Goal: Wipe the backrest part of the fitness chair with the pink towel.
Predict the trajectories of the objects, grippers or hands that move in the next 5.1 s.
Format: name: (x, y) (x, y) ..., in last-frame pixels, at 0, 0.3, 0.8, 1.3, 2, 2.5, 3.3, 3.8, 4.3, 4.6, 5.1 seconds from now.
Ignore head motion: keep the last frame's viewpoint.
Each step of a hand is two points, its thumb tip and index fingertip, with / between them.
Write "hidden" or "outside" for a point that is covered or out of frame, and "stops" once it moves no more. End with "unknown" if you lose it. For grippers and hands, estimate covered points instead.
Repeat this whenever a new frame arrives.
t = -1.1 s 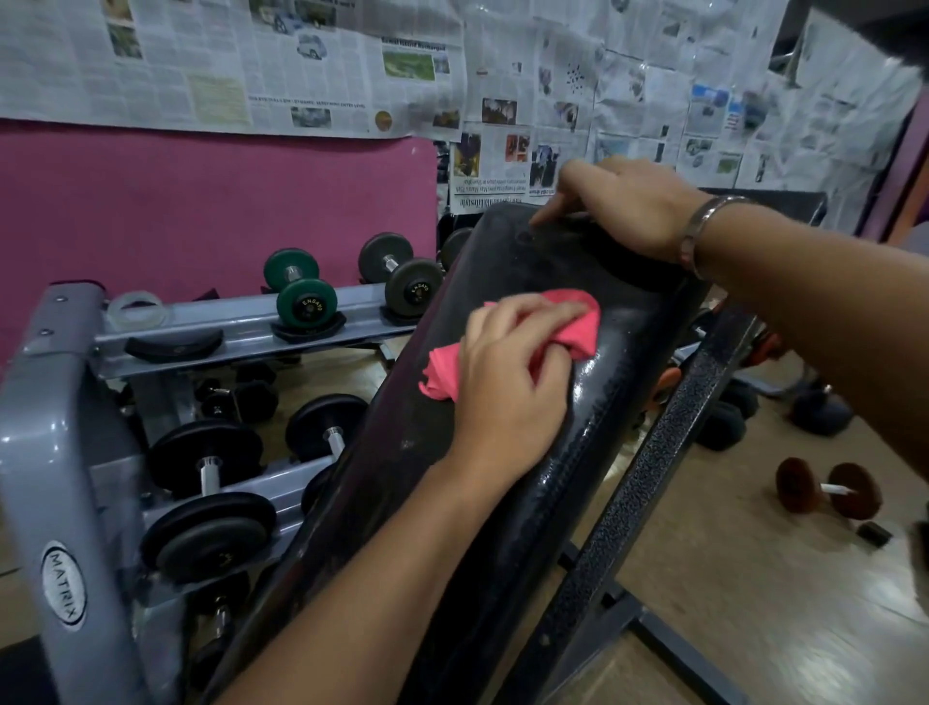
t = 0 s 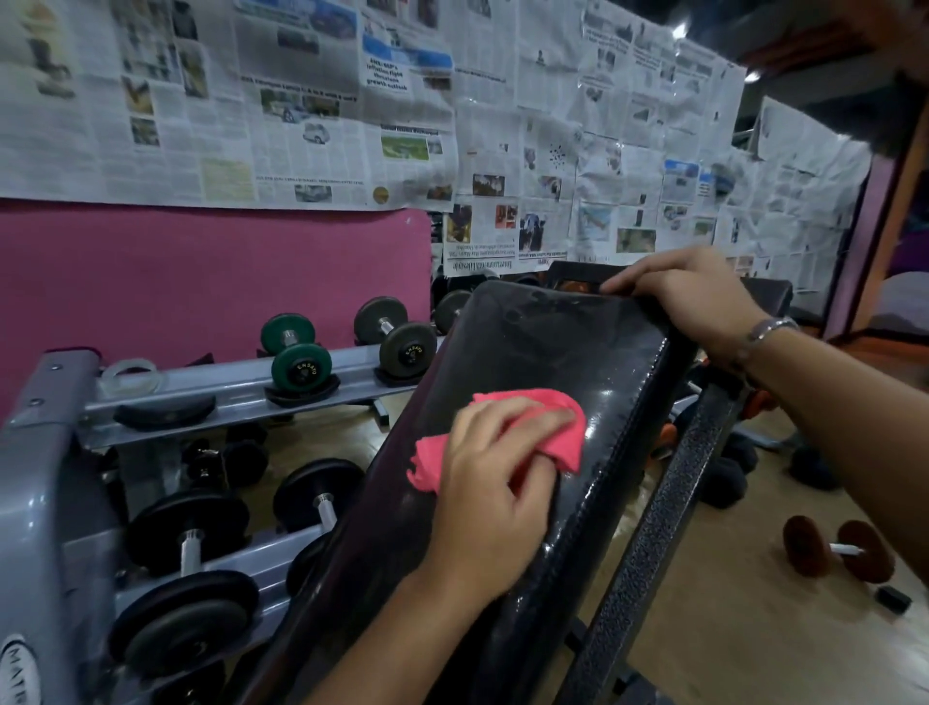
pink towel: (501, 436) (512, 422) (491, 413) (452, 376) (469, 344) (460, 335) (488, 302) (507, 286) (515, 314) (511, 319) (492, 325)
left hand: (536, 453)/(566, 413) (549, 434)/(577, 390) (531, 399)/(540, 358) (469, 381)/(484, 349) (460, 357)/(480, 323) (454, 341)/(468, 312) (483, 308)/(498, 290) (503, 279)/(519, 269) (506, 323)/(535, 299) (533, 317)/(567, 293) (534, 299)/(560, 276)

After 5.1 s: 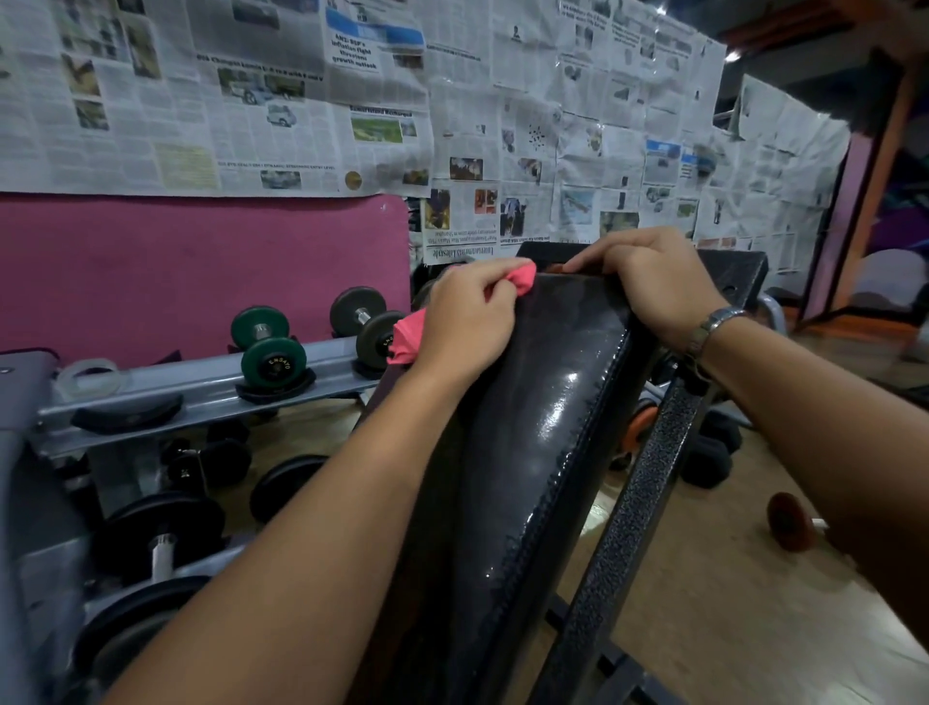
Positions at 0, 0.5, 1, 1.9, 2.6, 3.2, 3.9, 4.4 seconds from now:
pink towel: (457, 310) (493, 318) (508, 299) (506, 435) outside outside outside outside
left hand: (501, 280)/(528, 255) (538, 309)/(572, 271) (554, 293)/(592, 265) (547, 467)/(602, 441) outside outside outside outside
right hand: (610, 258)/(565, 267) (621, 256)/(577, 258) (625, 213)/(589, 233) (613, 216)/(577, 238) outside outside outside outside

